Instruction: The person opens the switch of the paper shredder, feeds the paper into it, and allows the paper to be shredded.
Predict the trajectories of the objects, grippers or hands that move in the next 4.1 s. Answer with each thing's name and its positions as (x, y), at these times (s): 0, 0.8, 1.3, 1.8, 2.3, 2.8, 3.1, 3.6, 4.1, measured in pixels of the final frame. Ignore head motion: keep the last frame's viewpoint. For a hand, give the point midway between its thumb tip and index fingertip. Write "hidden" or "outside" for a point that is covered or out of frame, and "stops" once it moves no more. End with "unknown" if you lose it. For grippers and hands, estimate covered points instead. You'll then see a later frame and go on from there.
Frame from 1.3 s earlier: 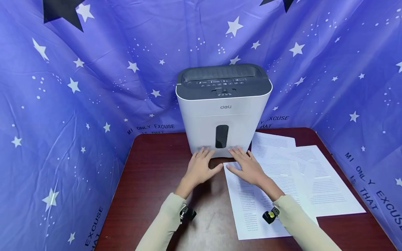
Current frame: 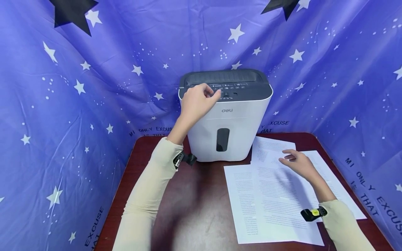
right hand: (287, 156) (303, 176) (304, 183) (306, 187) stops

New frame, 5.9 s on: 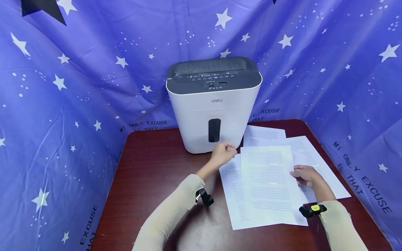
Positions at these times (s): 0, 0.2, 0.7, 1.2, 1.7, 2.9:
printed paper sheet: (270, 182) (270, 181) (266, 178) (263, 175) (264, 169) (259, 122)
left hand: (241, 150) (240, 161) (245, 170) (246, 171) (245, 165) (232, 119)
right hand: (299, 172) (299, 171) (297, 169) (294, 166) (292, 161) (299, 118)

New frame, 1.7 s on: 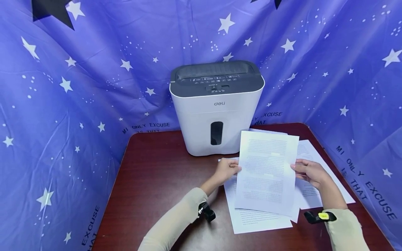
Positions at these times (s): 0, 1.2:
printed paper sheet: (266, 172) (261, 125)
left hand: (247, 167) (235, 122)
right hand: (295, 164) (301, 122)

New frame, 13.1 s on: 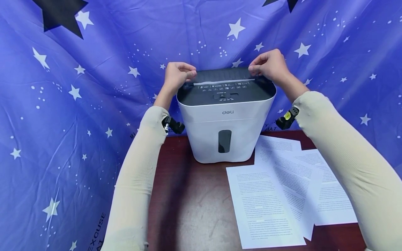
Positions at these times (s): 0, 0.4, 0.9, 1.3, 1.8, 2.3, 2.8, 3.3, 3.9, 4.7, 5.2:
left hand: (201, 71) (202, 71) (204, 70) (215, 70) (233, 103) (235, 159) (234, 189) (237, 196) stops
right hand: (253, 68) (253, 68) (254, 66) (256, 65) (267, 88) (276, 134) (280, 171) (287, 189) (286, 192) stops

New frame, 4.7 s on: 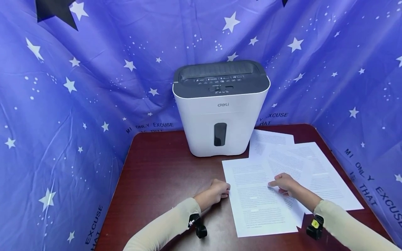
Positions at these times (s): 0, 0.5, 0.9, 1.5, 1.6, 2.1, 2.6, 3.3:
printed paper sheet: (255, 195) (254, 193) (254, 195) (255, 197) (255, 198) (257, 194) (258, 176) hidden
left hand: (233, 190) (233, 190) (234, 192) (236, 193) (236, 194) (238, 192) (236, 175) unknown
right hand: (279, 184) (278, 183) (280, 188) (281, 196) (282, 198) (284, 196) (289, 180) unknown

